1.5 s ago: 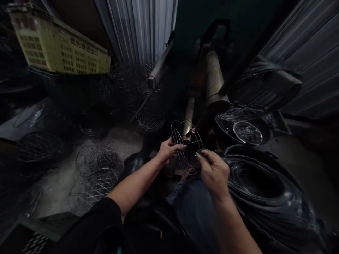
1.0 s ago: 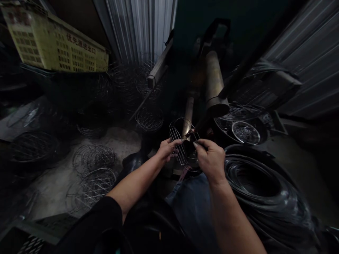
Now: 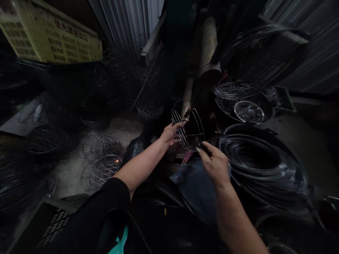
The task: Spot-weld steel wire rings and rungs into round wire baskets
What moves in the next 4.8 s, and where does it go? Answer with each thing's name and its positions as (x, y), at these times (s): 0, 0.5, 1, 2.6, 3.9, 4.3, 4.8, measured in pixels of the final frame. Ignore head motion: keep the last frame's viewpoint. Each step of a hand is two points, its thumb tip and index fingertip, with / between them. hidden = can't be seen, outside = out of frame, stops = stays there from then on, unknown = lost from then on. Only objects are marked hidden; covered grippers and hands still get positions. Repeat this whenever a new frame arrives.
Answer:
left hand: (186, 123)/(183, 124) (186, 122)/(182, 124) (185, 123)/(183, 124) (186, 122)/(181, 123) (184, 123)/(183, 124) (184, 122)/(182, 124) (180, 117)/(182, 124)
right hand: (198, 147)/(199, 143) (200, 146)/(200, 144) (195, 148)/(199, 142) (200, 149)/(198, 146) (194, 149)/(201, 145) (196, 147)/(201, 141) (196, 134)/(196, 134)

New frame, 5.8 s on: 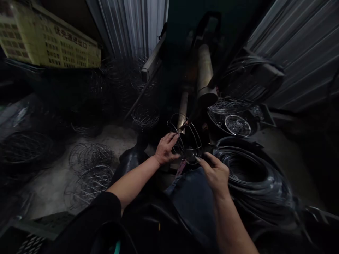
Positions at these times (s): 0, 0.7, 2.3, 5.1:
round wire basket: (184, 138) (180, 136) (193, 154) hidden
left hand: (180, 157)/(179, 136) (179, 145)/(175, 130) (185, 159)/(182, 140) unknown
right hand: (198, 158)/(201, 154) (192, 134)/(193, 135) (204, 192)/(209, 178) outside

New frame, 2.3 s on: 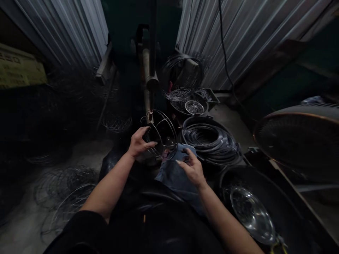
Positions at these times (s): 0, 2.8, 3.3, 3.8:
round wire basket: (159, 134) hidden (153, 134) (158, 152)
right hand: (177, 160)/(179, 150) outside outside (219, 180)/(219, 169)

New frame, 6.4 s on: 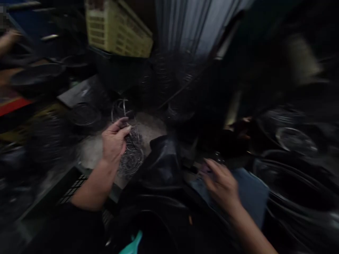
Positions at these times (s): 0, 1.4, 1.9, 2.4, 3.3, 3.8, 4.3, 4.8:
round wire basket: (122, 119) (207, 168) (217, 169) (212, 169) (210, 171) (226, 142) (236, 134) (237, 130)
steel wire ring: hidden hidden hidden outside (212, 162) (228, 134) (239, 129) (240, 123)
left hand: (132, 127)/(128, 118) (195, 160)/(210, 150) (223, 174)/(228, 156) (294, 200)/(291, 205) (187, 167)/(193, 147) (202, 139)/(213, 122) (214, 133)/(225, 117) (217, 129)/(224, 124)

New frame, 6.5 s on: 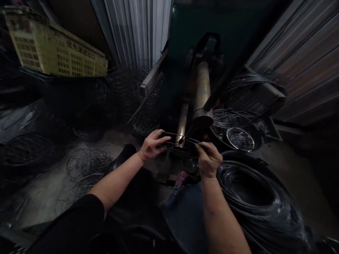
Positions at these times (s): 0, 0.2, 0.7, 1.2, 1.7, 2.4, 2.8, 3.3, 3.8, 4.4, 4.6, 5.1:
round wire basket: (179, 145) (178, 147) (180, 145) (186, 157) (181, 151) (181, 156) (180, 151) (182, 152) (180, 152) (180, 149) (181, 154) (179, 154)
steel wire ring: (181, 140) (179, 141) (181, 142) (192, 155) (187, 148) (187, 153) (186, 148) (189, 150) (186, 150) (186, 147) (187, 151) (186, 152)
left hand: (165, 147)/(169, 138) (166, 146)/(169, 137) (183, 167)/(175, 152) (188, 162)/(180, 149) (182, 155)/(179, 148) (178, 149)/(175, 150) (174, 138)/(174, 141) (176, 166)/(177, 150) (178, 159)/(172, 142) (177, 158)/(174, 141) (180, 162)/(176, 144) (177, 157)/(172, 141)
right hand: (196, 145)/(198, 146) (195, 144)/(196, 146) (203, 154)/(204, 152) (199, 168)/(198, 166) (192, 158)/(189, 158) (192, 176)/(191, 175) (192, 155)/(189, 156) (194, 180)/(195, 177) (191, 157)/(189, 159) (191, 155)/(189, 156) (191, 160)/(190, 158) (193, 164)/(190, 164)

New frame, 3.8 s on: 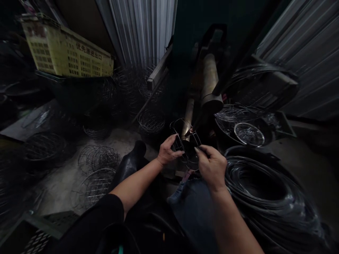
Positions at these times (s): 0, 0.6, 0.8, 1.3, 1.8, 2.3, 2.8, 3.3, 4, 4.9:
left hand: (184, 152)/(178, 135) (183, 151)/(180, 134) (186, 154)/(182, 137) (183, 149)/(178, 135) (184, 144)/(181, 137) (179, 138)/(178, 138) (179, 140)/(177, 144) (175, 136)/(177, 145) (185, 155)/(179, 138) (182, 153)/(178, 136)
right hand: (198, 148)/(195, 150) (198, 146)/(196, 148) (198, 150)/(197, 149) (200, 154)/(197, 155) (200, 150)/(199, 149) (198, 148)/(196, 149) (201, 163)/(204, 158) (195, 139)/(194, 140) (200, 154)/(197, 152) (198, 152)/(195, 151)

